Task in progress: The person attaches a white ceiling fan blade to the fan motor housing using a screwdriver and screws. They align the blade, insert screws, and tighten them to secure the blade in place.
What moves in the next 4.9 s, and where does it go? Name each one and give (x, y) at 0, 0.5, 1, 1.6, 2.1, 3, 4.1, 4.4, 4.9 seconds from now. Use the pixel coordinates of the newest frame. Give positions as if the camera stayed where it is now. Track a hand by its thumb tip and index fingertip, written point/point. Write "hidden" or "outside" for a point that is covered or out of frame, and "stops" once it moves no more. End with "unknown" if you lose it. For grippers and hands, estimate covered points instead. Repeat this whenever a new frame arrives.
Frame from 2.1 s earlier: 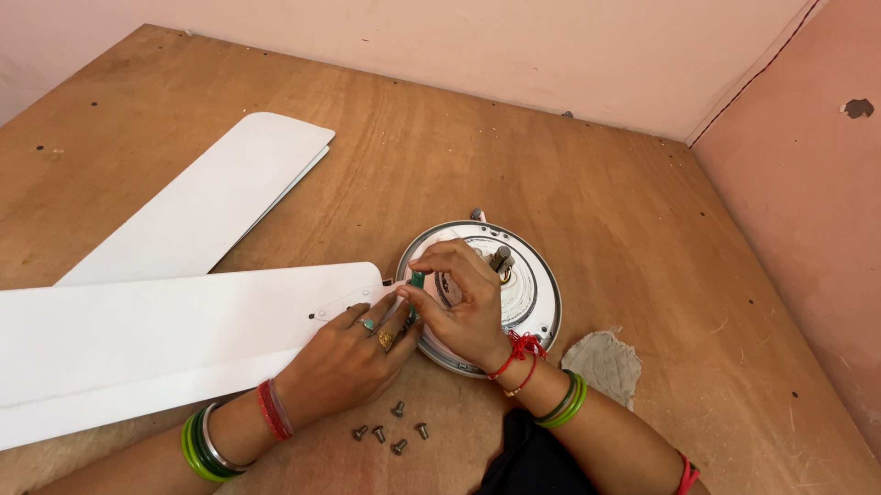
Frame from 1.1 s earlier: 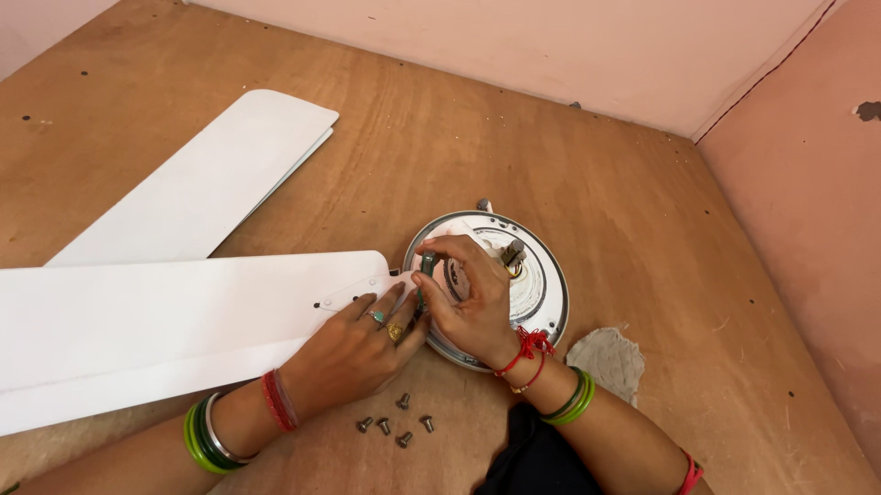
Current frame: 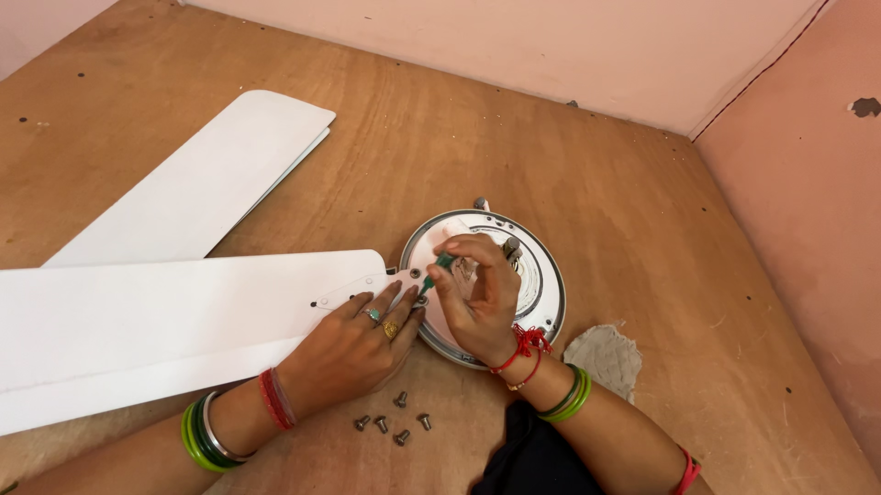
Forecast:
right hand: (429, 267)/(445, 248) (437, 264)/(451, 248) (424, 271)/(450, 250) (433, 269)/(440, 251) (436, 270)/(445, 255) (450, 263)/(439, 295) (424, 262)/(429, 239) (426, 266)/(428, 240) (428, 257)/(431, 225)

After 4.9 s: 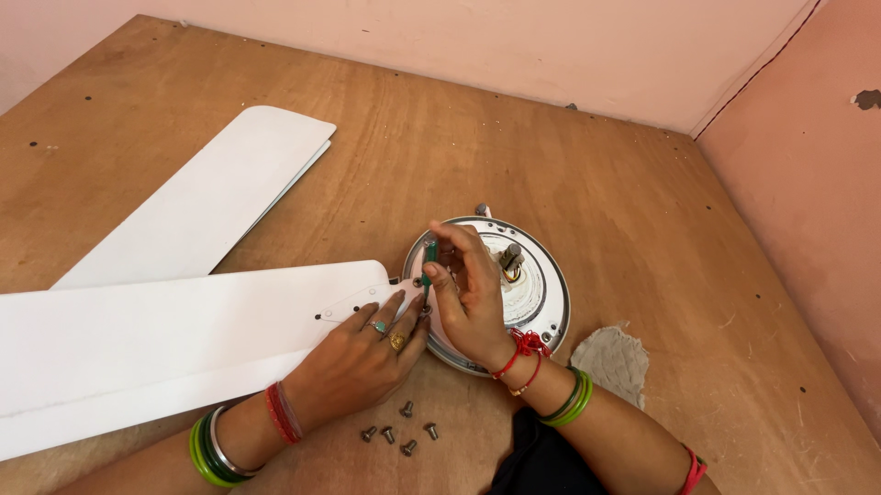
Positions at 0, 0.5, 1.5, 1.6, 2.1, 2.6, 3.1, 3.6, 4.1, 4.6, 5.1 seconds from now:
green-handled screwdriver: (429, 265) (432, 274) (430, 268) (432, 270) (444, 248) (434, 250) (429, 253) (440, 252) stops
white fan blade: (176, 346) (175, 347) (198, 336) (195, 337) (202, 329) (214, 331) (193, 331) (184, 334) (187, 329) (181, 330) (178, 332)
left hand: (404, 352)/(416, 314) (404, 350)/(416, 312) (402, 345)/(416, 309) (401, 342)/(417, 306) (415, 340)/(425, 307) (417, 313)/(418, 286) (422, 296)/(415, 279) (423, 296)/(424, 272) (420, 291)/(423, 279) stops
right hand: (427, 265)/(429, 233) (409, 281)/(423, 251) (413, 276)/(428, 247) (414, 271)/(429, 245) (428, 249)/(444, 224) (420, 253)/(431, 224) (416, 257)/(427, 229) (425, 259)/(442, 225) (429, 263)/(440, 225) (439, 256)/(446, 225) (442, 256)/(438, 222)

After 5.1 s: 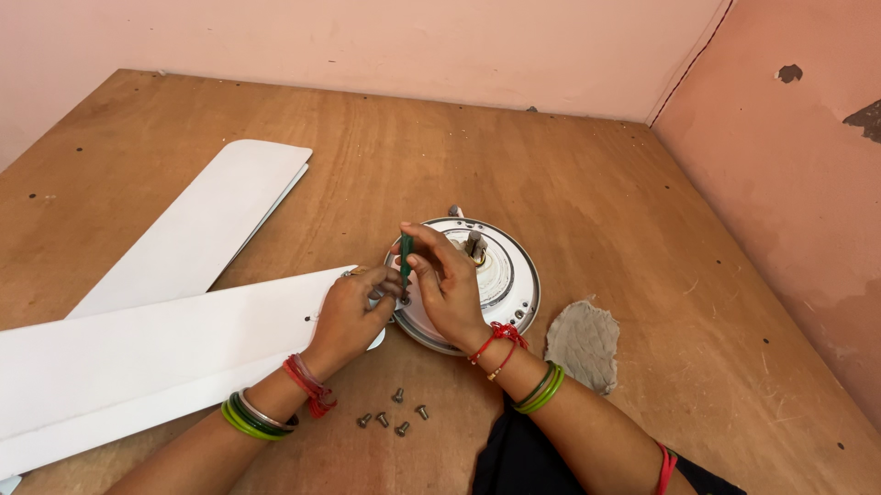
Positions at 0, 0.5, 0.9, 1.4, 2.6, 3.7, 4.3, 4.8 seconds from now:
green-handled screwdriver: (406, 257) (417, 260) (404, 265) (406, 271) (394, 269) (400, 265) (392, 274) (397, 266)
right hand: (410, 256)/(402, 225) (397, 266)/(421, 236) (404, 260)/(406, 234) (379, 281)/(403, 268) (391, 278)/(389, 261) (382, 279)/(402, 262) (399, 267)/(397, 254) (394, 275)/(392, 264)

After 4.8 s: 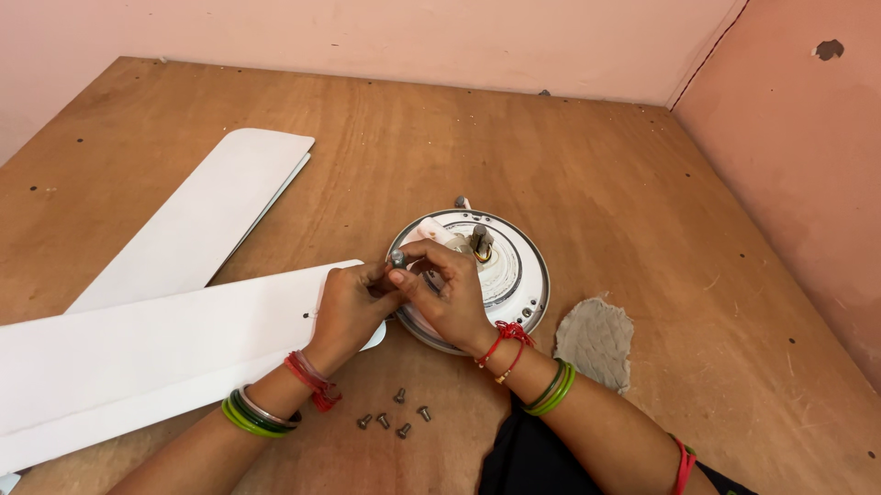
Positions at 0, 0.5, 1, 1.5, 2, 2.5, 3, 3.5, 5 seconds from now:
right hand: (394, 273)/(393, 261) (402, 261)/(403, 225) (401, 269)/(394, 216) (407, 267)/(391, 218) (397, 269)/(394, 229) (403, 262)/(385, 226) (392, 272)/(392, 232) (394, 272)/(401, 231) (402, 265)/(401, 222)

